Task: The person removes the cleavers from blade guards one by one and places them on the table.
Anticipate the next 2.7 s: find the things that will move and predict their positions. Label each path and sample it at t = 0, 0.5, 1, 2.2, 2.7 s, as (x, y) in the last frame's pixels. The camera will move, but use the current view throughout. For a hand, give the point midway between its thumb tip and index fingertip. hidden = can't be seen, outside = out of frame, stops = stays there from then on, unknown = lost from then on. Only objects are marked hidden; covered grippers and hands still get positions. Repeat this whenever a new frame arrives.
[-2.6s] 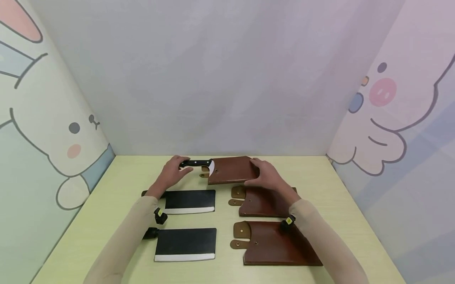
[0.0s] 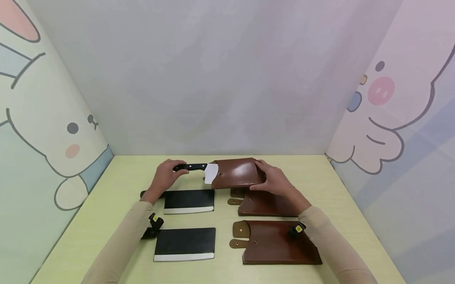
silver cleaver with black handle: (207, 170) (205, 168) (201, 166) (198, 163) (195, 163)
brown leather blade guard: (237, 174) (239, 172) (240, 169) (245, 167) (248, 166)
left hand: (185, 169) (184, 166) (179, 164) (170, 161) (166, 160)
right hand: (253, 176) (255, 174) (255, 172) (261, 171) (263, 170)

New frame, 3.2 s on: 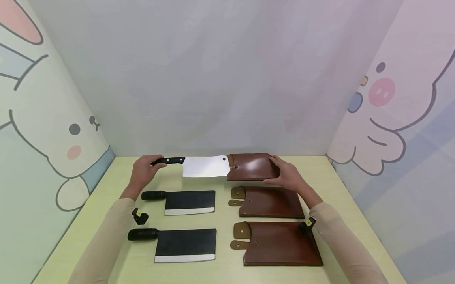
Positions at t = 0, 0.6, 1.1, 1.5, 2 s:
silver cleaver with black handle: (192, 165) (189, 168) (188, 172) stops

